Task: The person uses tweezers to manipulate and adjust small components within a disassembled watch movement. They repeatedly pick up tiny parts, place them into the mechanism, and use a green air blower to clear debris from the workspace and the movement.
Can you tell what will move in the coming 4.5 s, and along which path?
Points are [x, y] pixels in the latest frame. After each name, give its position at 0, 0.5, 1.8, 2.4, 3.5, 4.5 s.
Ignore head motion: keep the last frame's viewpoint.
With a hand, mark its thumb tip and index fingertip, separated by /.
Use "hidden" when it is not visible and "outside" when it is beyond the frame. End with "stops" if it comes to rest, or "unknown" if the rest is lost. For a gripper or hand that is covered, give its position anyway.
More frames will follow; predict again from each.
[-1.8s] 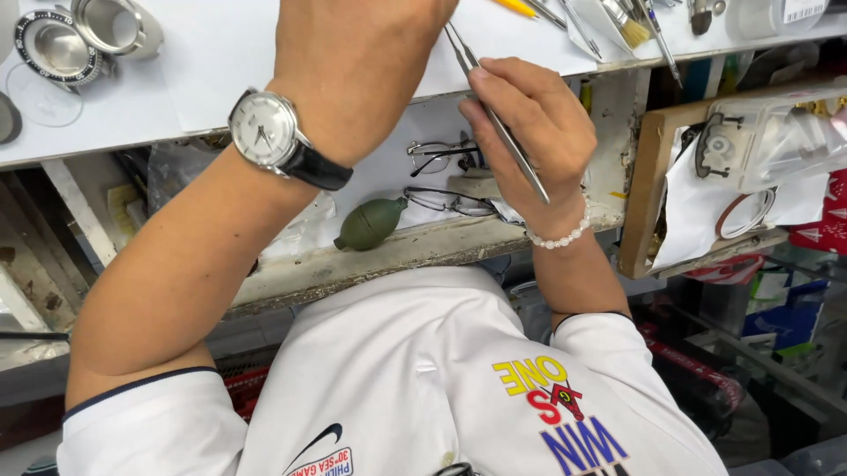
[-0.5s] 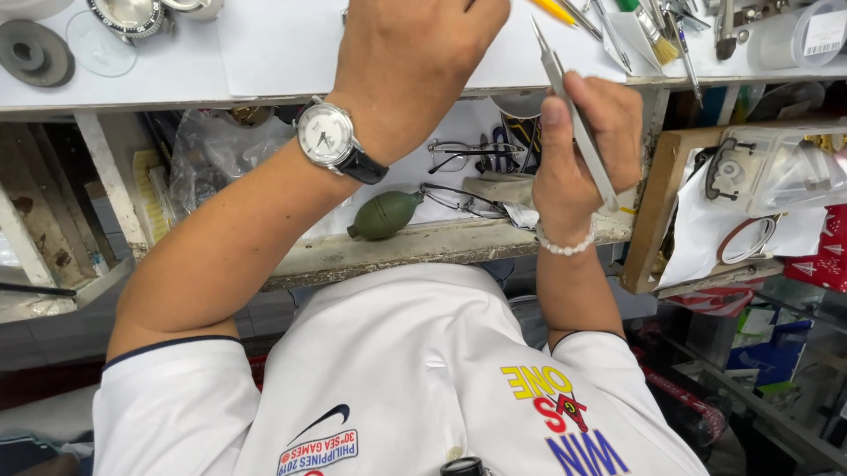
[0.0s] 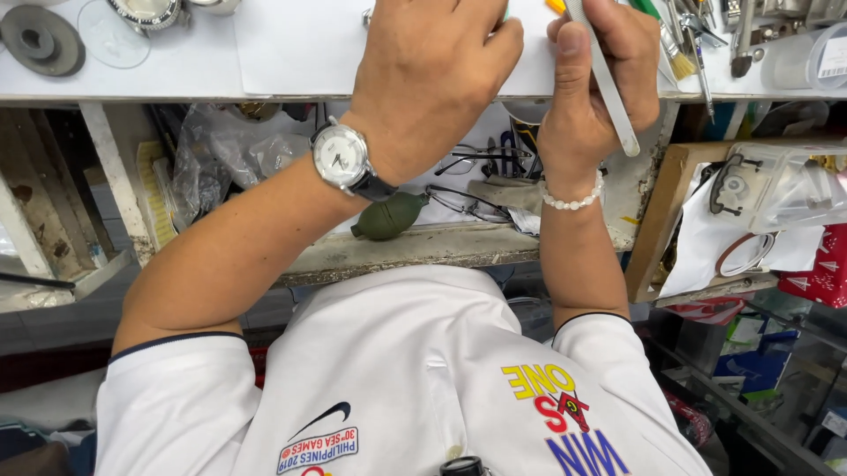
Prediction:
steel tweezers: [598, 63] [502, 122] [461, 112] stops
left hand: [460, 11]/[465, 71] [432, 67]/outside [419, 51]/outside [420, 54]/outside [415, 54]/outside [417, 49]/outside
right hand: [577, 31]/[592, 5] [474, 103]/[495, 80] [439, 101]/[446, 83] stops

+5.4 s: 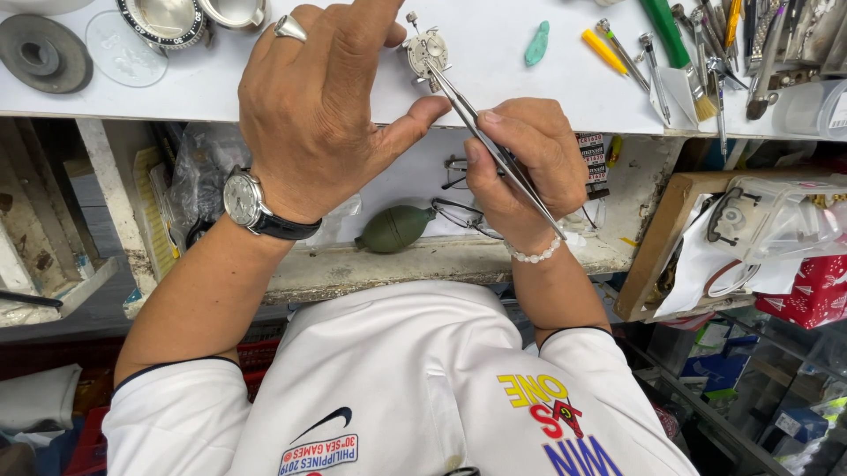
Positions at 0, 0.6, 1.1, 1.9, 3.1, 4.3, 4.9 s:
steel tweezers: [496, 151] [494, 151] [494, 151] [493, 152] [530, 109] [469, 66] [513, 101]
left hand: [459, 85]/outside [456, 80]/outside [457, 85]/outside [456, 78]/outside [431, 74]/outside [406, 82]/outside [415, 75]/outside
right hand: [475, 136]/[487, 121] [473, 136]/[484, 121] [475, 136]/[483, 121] [473, 136]/[485, 121] [511, 87]/[525, 67] [450, 43]/[446, 22] [495, 88]/[506, 66]

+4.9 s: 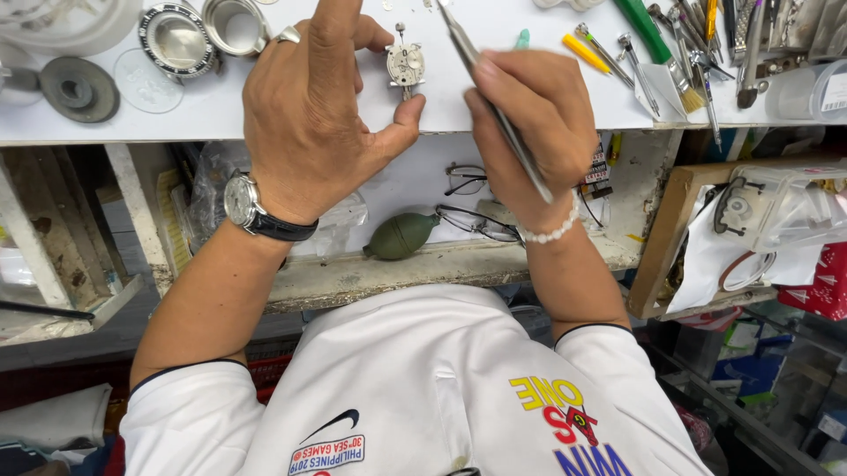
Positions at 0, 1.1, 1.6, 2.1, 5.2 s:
steel tweezers: [492, 100] [528, 155] [530, 152] [521, 179] [425, 164]
left hand: [406, 84]/outside [424, 83]/[368, 14] [427, 82]/[366, 6] [454, 132]/[515, 147] [446, 126]/[438, 148]
right hand: [475, 90]/[483, 68] [520, 159]/[539, 159] [519, 153]/[539, 154] [508, 168]/[525, 178] unknown

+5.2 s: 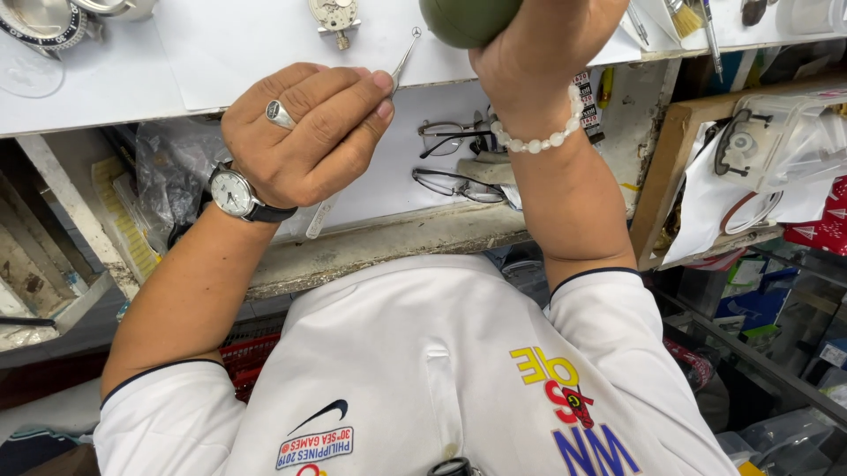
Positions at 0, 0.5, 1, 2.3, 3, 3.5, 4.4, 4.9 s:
steel tweezers: [363, 135] [315, 143] [255, 111] [453, 165] [442, 106] [433, 99] stops
tiny watch gear wheel: [416, 32] [412, 45] [405, 44] [387, 48] [342, 19] [319, 1] hidden hidden
left hand: [380, 86]/[376, 114] [377, 90]/[360, 85] [354, 62]/[344, 60] [434, 136]/[451, 119] [404, 35]/outside [377, 35]/outside [365, 29]/outside [363, 33]/outside

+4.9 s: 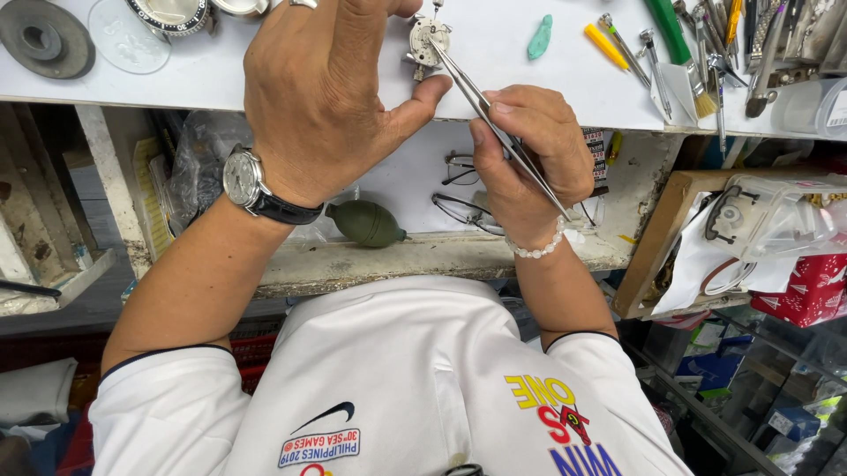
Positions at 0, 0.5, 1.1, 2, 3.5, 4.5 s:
steel tweezers: [500, 131] [499, 131] [495, 132] [496, 133] [495, 135] [566, 98]
right hand: [477, 118]/[497, 114] [476, 119]/[495, 117] [474, 118]/[490, 116] [475, 122]/[492, 116] [474, 123]/[492, 118] [548, 87]/[581, 67]

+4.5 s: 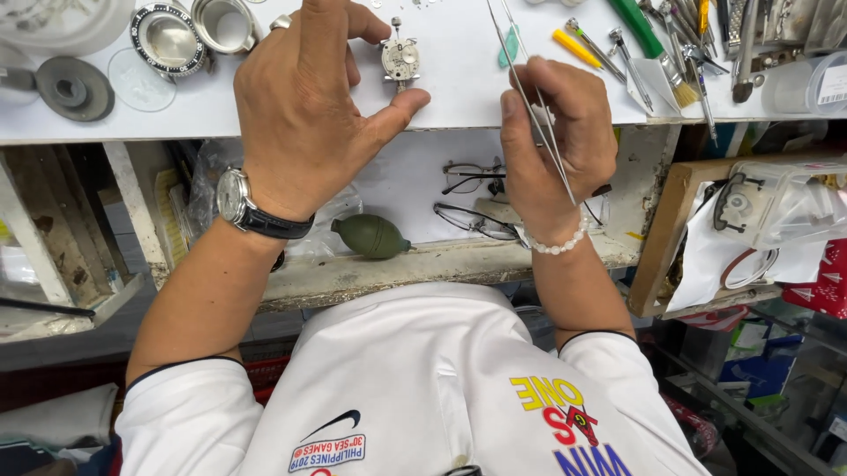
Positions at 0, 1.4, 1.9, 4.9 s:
steel tweezers: [532, 100] [491, 143] [499, 155] [393, 153]
green rubber air blower: [371, 237] [371, 237] [371, 237] [524, 175]
watch movement in metal holder: [400, 59] [413, 57] stops
tiny watch gear wheel: hidden [464, 53] [472, 60] [476, 83]
left hand: [428, 84]/outside [441, 86]/[377, 34] [441, 116]/[455, 97] [435, 120]/[430, 117]
right hand: [515, 92]/[540, 70] [492, 133]/[483, 141] [498, 143]/[496, 145] [544, 190]/[532, 159]

